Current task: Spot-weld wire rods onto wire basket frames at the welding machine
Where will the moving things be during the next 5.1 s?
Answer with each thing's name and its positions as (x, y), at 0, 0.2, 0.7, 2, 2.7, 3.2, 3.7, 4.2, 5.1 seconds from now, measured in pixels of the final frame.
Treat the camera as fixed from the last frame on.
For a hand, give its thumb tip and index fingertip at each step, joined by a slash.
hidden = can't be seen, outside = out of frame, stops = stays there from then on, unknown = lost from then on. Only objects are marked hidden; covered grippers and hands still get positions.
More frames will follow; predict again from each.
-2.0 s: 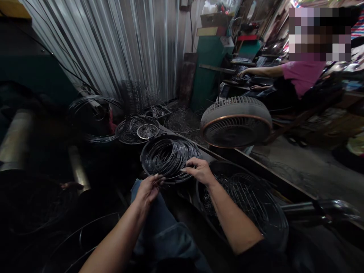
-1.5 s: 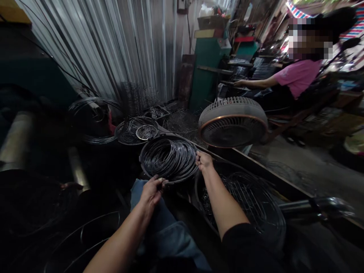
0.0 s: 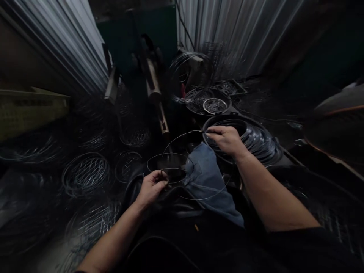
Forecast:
round wire basket frame: (170, 169) (168, 170) (169, 169) (167, 145) (164, 137) (163, 134) (163, 133) (164, 132) (169, 150)
single thin wire ring: (197, 165) (179, 171) (169, 164) (165, 138) (162, 130) (162, 126) (162, 125) (162, 124) hidden
left hand: (170, 182)/(167, 178) (158, 194)/(158, 191) (149, 178)/(147, 166) (156, 149)/(156, 143) (154, 141)/(155, 139) (154, 138)/(154, 136) (155, 136)/(154, 134) (155, 136)/(155, 134) (163, 153)/(158, 147)
right hand: (206, 135)/(204, 134) (188, 143)/(188, 141) (153, 151)/(159, 149) (175, 132)/(177, 134) (172, 125)/(174, 128) (171, 122)/(174, 124) (171, 121)/(174, 123) (171, 121)/(173, 123) (271, 190)/(274, 191)

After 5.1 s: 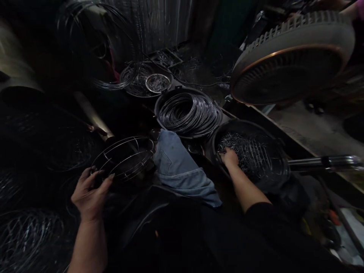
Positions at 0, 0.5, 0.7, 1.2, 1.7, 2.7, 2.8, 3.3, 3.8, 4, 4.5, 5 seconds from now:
round wire basket frame: (122, 161) (128, 179) (129, 180) (127, 182) (127, 183) (124, 184) (125, 184) (123, 186) (122, 189) (128, 182) (127, 177) (106, 171)
short wire rod: hidden hidden hidden (173, 164) (155, 174) (121, 183) (123, 185) (120, 185) hidden hidden hidden hidden
left hand: (111, 173)/(101, 169) (114, 194)/(108, 190) (115, 195)/(110, 194) (123, 189)/(113, 190) (128, 184)/(117, 191) (129, 184)/(119, 192) (128, 185)/(119, 193) (127, 185)/(118, 193) (132, 197)/(122, 193) (141, 193)/(134, 187) (141, 184)/(125, 177) (128, 174)/(90, 174)

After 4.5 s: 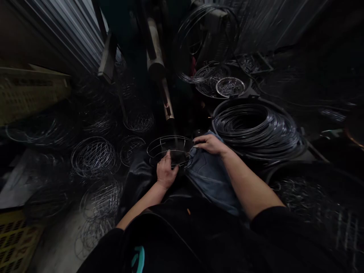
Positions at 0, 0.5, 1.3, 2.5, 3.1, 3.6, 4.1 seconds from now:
round wire basket frame: (171, 152) (163, 138) (166, 121) (172, 124) (168, 121) stops
left hand: (177, 164)/(170, 151) (173, 150)/(152, 135) (174, 131)/(159, 118) (178, 135)/(164, 122) (174, 129)/(161, 119) (170, 126)/(159, 118) (171, 125)/(161, 118)
right hand: (194, 148)/(192, 146) (174, 137)/(175, 137) (174, 117)/(175, 119) (180, 129)/(181, 122) (180, 125)/(179, 122) (170, 124)/(169, 123) (171, 116)/(170, 120)

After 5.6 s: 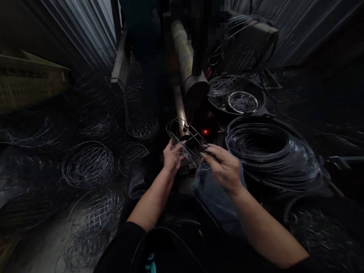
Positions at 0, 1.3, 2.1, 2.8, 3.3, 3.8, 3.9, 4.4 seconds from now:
left hand: (185, 141)/(180, 139) (182, 141)/(183, 143) (181, 137)/(184, 138) (180, 138)/(184, 139) (177, 143)/(177, 145) (179, 138)/(182, 139) (179, 138)/(183, 139) unknown
right hand: (205, 154)/(202, 151) (210, 158)/(209, 156) (201, 148)/(202, 145) (201, 148)/(201, 148) (198, 154)/(198, 153) (199, 143)/(199, 143) (200, 141)/(199, 141) (206, 151)/(207, 146)

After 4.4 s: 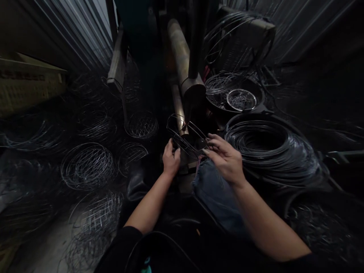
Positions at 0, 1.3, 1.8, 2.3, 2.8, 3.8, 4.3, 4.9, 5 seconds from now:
round wire basket frame: (188, 137) (184, 134) (183, 134) (184, 133) (181, 135) (181, 130) (185, 132) stops
right hand: (205, 149)/(206, 144) (197, 133)/(194, 136) (202, 143)/(200, 142) (202, 141)/(201, 141) (200, 145)/(197, 143) (191, 134)/(190, 134) (198, 137)/(194, 137) (208, 154)/(205, 153) (208, 153)/(205, 153)

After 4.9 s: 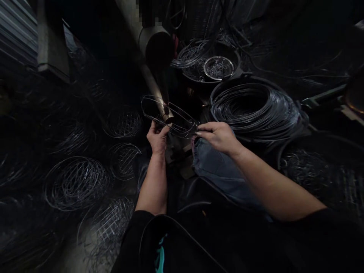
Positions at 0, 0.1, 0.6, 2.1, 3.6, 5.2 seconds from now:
round wire basket frame: (169, 118) (169, 117) (167, 118) (166, 118) (167, 124) (172, 126)
left hand: (171, 124)/(161, 119) (171, 124)/(161, 119) (170, 125)/(162, 121) (169, 126)/(160, 120) (163, 126)/(164, 130) (160, 125)/(168, 132)
right hand: (197, 134)/(194, 134) (197, 133)/(194, 134) (189, 134)/(191, 135) (187, 125)/(186, 127) (179, 118)/(177, 122) (188, 123)/(188, 124)

